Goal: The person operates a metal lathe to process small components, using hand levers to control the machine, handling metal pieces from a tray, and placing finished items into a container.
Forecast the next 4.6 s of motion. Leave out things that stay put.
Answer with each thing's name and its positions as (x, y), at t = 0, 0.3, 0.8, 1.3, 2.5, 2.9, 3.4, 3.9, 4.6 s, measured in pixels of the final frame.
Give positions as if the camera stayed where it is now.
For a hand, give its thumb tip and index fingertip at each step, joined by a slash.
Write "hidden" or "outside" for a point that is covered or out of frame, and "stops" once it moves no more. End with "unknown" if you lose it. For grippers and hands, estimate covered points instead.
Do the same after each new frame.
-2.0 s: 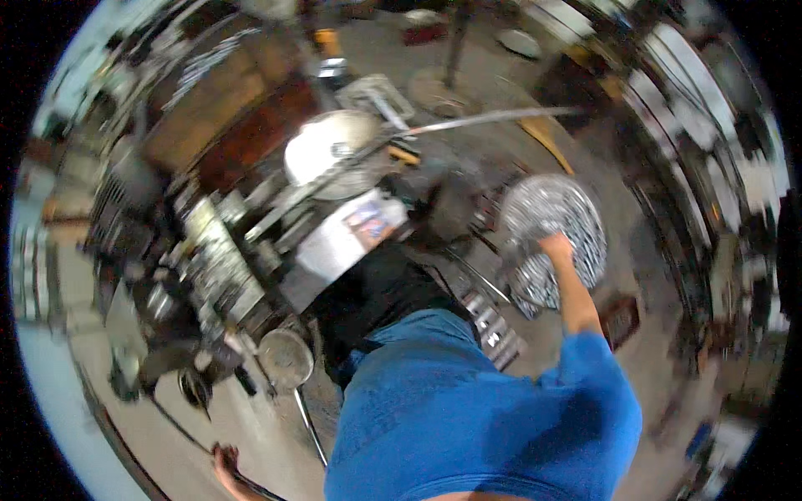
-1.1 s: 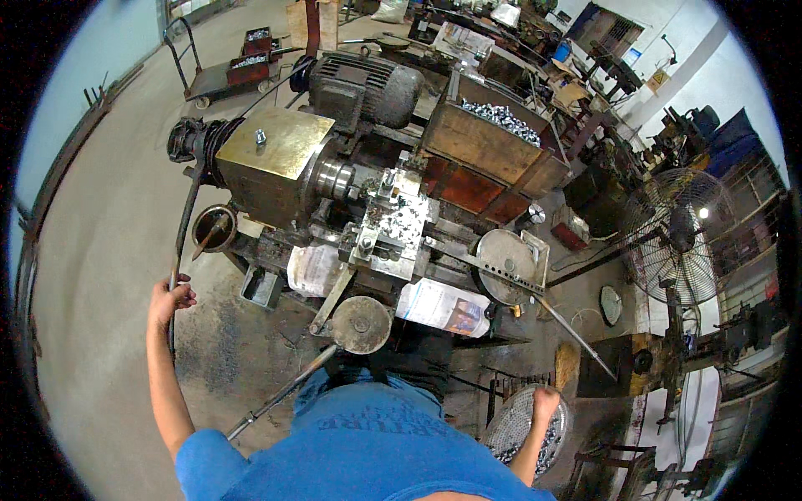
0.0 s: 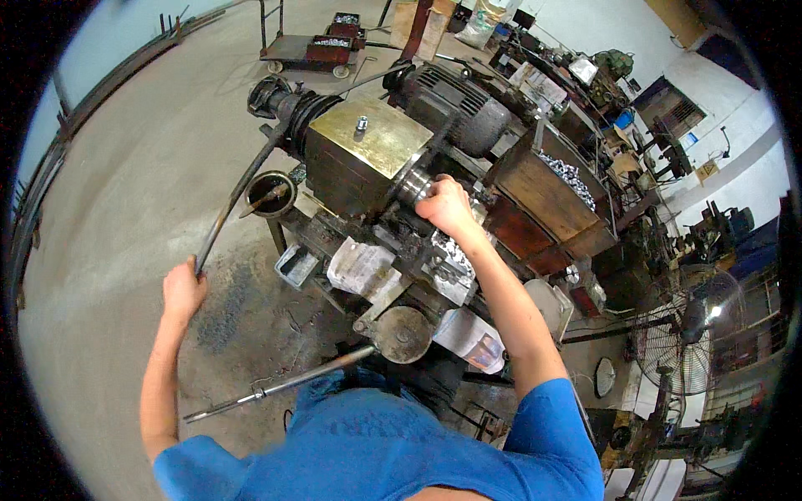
long bent clamping lever: (228, 207) (174, 200) (179, 196) (179, 196) (179, 196) (179, 196) (189, 193) (214, 210) (191, 205)
left hand: (197, 275)/(190, 264) (147, 222)/(147, 221) (284, 273)/(280, 258) (243, 274)/(242, 264) (277, 257)/(271, 242) (284, 266)/(275, 259) (210, 194)/(207, 183) (219, 261)/(199, 251) (199, 243)/(200, 234)
right hand: (427, 203)/(433, 199) (430, 205)/(433, 202) (534, 316)/(538, 303) (563, 405)/(571, 403) (567, 396)/(586, 389) (554, 382)/(568, 373) (438, 227)/(442, 211) (427, 222)/(431, 215) (555, 387)/(562, 378)

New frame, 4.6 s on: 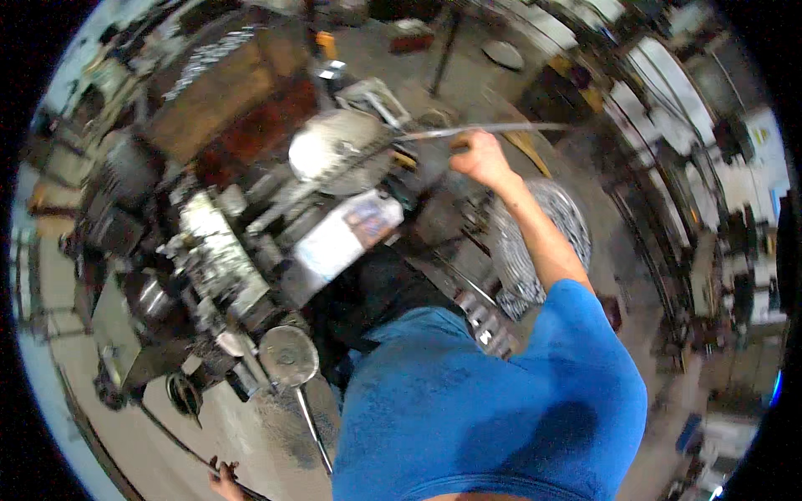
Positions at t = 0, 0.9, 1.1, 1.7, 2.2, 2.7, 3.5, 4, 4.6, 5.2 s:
long bent clamping lever: (194, 453) (196, 456) (201, 449) (215, 478) (215, 478) (215, 478) (188, 480) (193, 473) stops
steel feed lever on disc: (489, 128) (489, 128) (489, 128) (489, 128) (489, 128) (489, 128) (489, 128) (499, 138) (485, 194) (479, 210)
small metal piece: hidden hidden hidden (262, 335) (248, 349) hidden hidden (190, 260) stops
left hand: (219, 461)/(214, 456) (211, 448)/(206, 442) (208, 445)/(188, 446) (225, 367)/(254, 341) (245, 364)/(259, 368) (228, 480)/(215, 477) (207, 490)/(200, 488) (238, 391)/(232, 387) (283, 438)/(276, 437) (257, 406)/(250, 405)
right hand: (461, 160)/(456, 143) (542, 247)/(548, 241) (541, 237)/(551, 231) (309, 356)/(267, 353) (289, 375)/(260, 369) (198, 268)/(192, 259) (179, 283)/(172, 276) (410, 148)/(400, 133) (510, 222)/(517, 207) (498, 233)/(505, 215)

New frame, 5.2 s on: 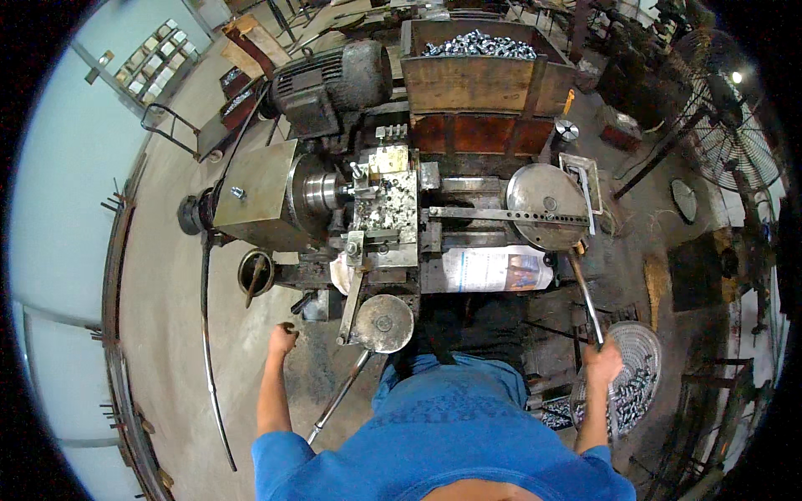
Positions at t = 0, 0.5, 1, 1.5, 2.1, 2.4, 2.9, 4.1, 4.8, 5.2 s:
long bent clamping lever: (205, 338) (205, 338) (205, 338) (216, 326) (220, 314) (216, 290) (209, 273) (235, 314) (230, 312) (203, 323)
steel feed lever on disc: (593, 319) (641, 265) (647, 269) stops
small metal piece: (347, 190) (347, 190) (347, 190) (371, 129) (414, 41) hidden hidden hidden hidden hidden
left hand: (298, 332)/(292, 327) (316, 304)/(306, 308) (299, 311)/(289, 306) (228, 342)/(219, 350) (236, 331)/(236, 330) (232, 327)/(230, 327) (239, 316)/(236, 319) (246, 346)/(230, 340) (229, 369)/(220, 361) (197, 339)/(191, 334)
right hand: (594, 348)/(609, 338) (631, 272)/(649, 251) (482, 206)/(481, 176) (347, 213)/(344, 197) (415, 101)/(407, 60) (517, 269)/(520, 238) (610, 393)/(616, 393) (369, 219)/(361, 199) (337, 204)/(341, 194) (346, 203)/(344, 192)

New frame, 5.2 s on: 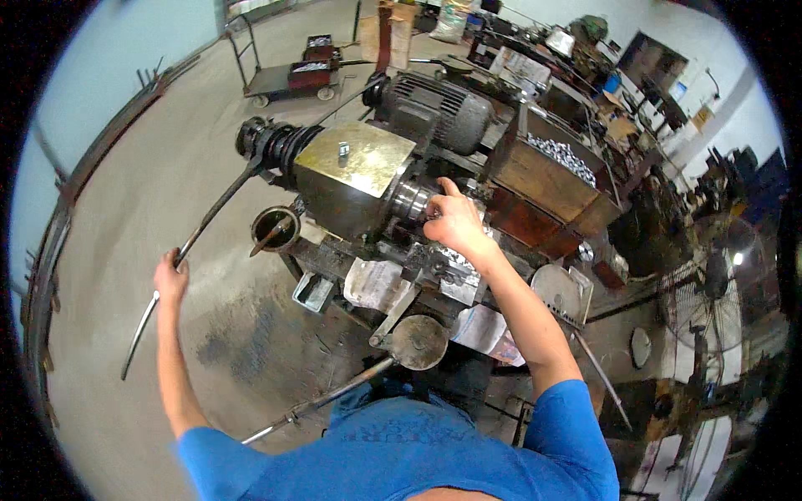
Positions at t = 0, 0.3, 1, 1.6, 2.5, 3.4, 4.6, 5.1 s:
long bent clamping lever: (186, 248) (183, 260) (183, 260) (183, 260) (183, 260) (217, 263) (209, 215) (199, 238)
steel feed lever on disc: (604, 378) (604, 378) (571, 391) (548, 396) (611, 376) stops
left hand: (181, 261)/(177, 252) (302, 304)/(295, 288) (253, 326)/(247, 319) (276, 308)/(272, 298) (301, 300)/(291, 290) (229, 294)/(219, 294) (225, 269)/(223, 272) (212, 268)/(213, 269)
right hand: (435, 225)/(435, 215) (536, 285)/(539, 267) (568, 411)/(579, 407) (535, 424)/(548, 423) (569, 324)/(579, 308) (451, 216)/(459, 209) (541, 472)/(547, 477) (532, 468)/(533, 471)

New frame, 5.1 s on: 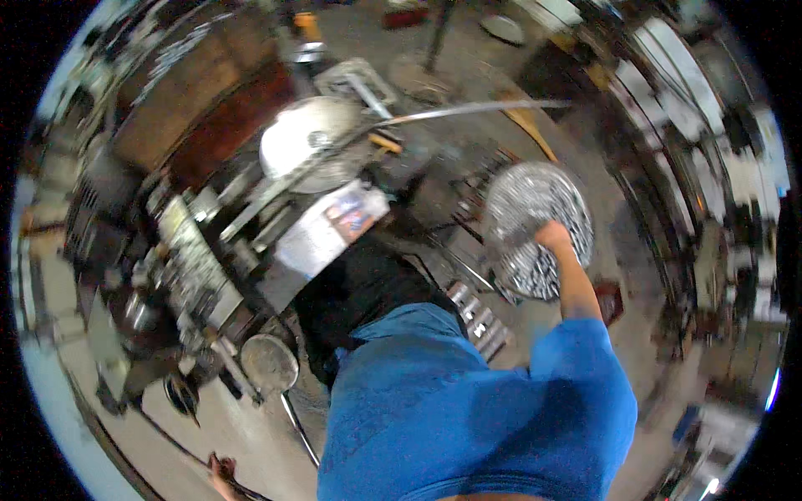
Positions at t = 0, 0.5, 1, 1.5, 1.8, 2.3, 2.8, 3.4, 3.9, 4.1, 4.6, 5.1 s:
long bent clamping lever: (190, 453) (197, 452) (203, 454) (202, 453) (202, 478) stops
steel feed lever on disc: (474, 109) (474, 109) (474, 109) (474, 109) (474, 109) (474, 109) (485, 107) (478, 211) (481, 177) (488, 115) stops
small black switch handle: hidden hidden hidden hidden hidden hidden (226, 380) (238, 378) (237, 383) (234, 372) (242, 373) hidden
small metal piece: hidden (490, 195) (156, 282) (160, 280) (162, 279) (166, 277) (166, 277) (166, 277) (166, 277) (166, 277) (166, 277) hidden
left hand: (210, 456)/(212, 452) (216, 455)/(206, 457) (247, 469)/(240, 472) (247, 468)/(242, 472) (228, 494)/(227, 495) (237, 394)/(236, 394) (238, 386)/(233, 384) (269, 419)/(263, 418) (236, 394)/(223, 392) (237, 378)/(228, 378) (249, 379)/(241, 385) (197, 477)/(198, 480)
right hand: (540, 234)/(544, 232) (495, 190)/(488, 188) (170, 300)/(160, 292) (157, 298)/(158, 283) (149, 301)/(152, 289) (254, 164)/(232, 151) (501, 116)/(502, 98) (492, 236)/(500, 216) (503, 193)/(508, 172) (499, 119)/(504, 92) (370, 138)/(361, 107) (175, 300)/(166, 287)

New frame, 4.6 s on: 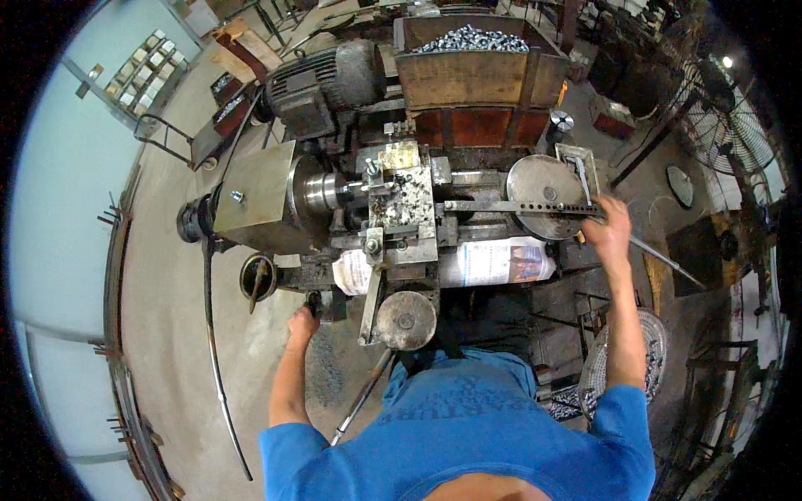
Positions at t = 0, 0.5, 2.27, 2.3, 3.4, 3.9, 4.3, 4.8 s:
long bent clamping lever: (213, 351) (213, 351) (231, 272) (222, 291) (222, 343) (234, 326) (224, 320) (211, 340)
small metal piece: hidden hidden hidden hidden (370, 234) (364, 213) (361, 199) (357, 184)
left hand: (320, 315)/(307, 312) (203, 342)/(198, 345) (257, 296)/(257, 295) (253, 297)/(253, 295) (269, 305)/(267, 293) (258, 364)/(245, 365) (229, 371)/(225, 367) (237, 325)/(227, 320)
right hand: (590, 222)/(597, 198) (361, 210)/(359, 194) (607, 359)/(611, 361) (608, 351)/(610, 354) (379, 246)/(364, 229) (365, 199)/(367, 190) (352, 195)/(359, 181) (410, 190)/(404, 172)

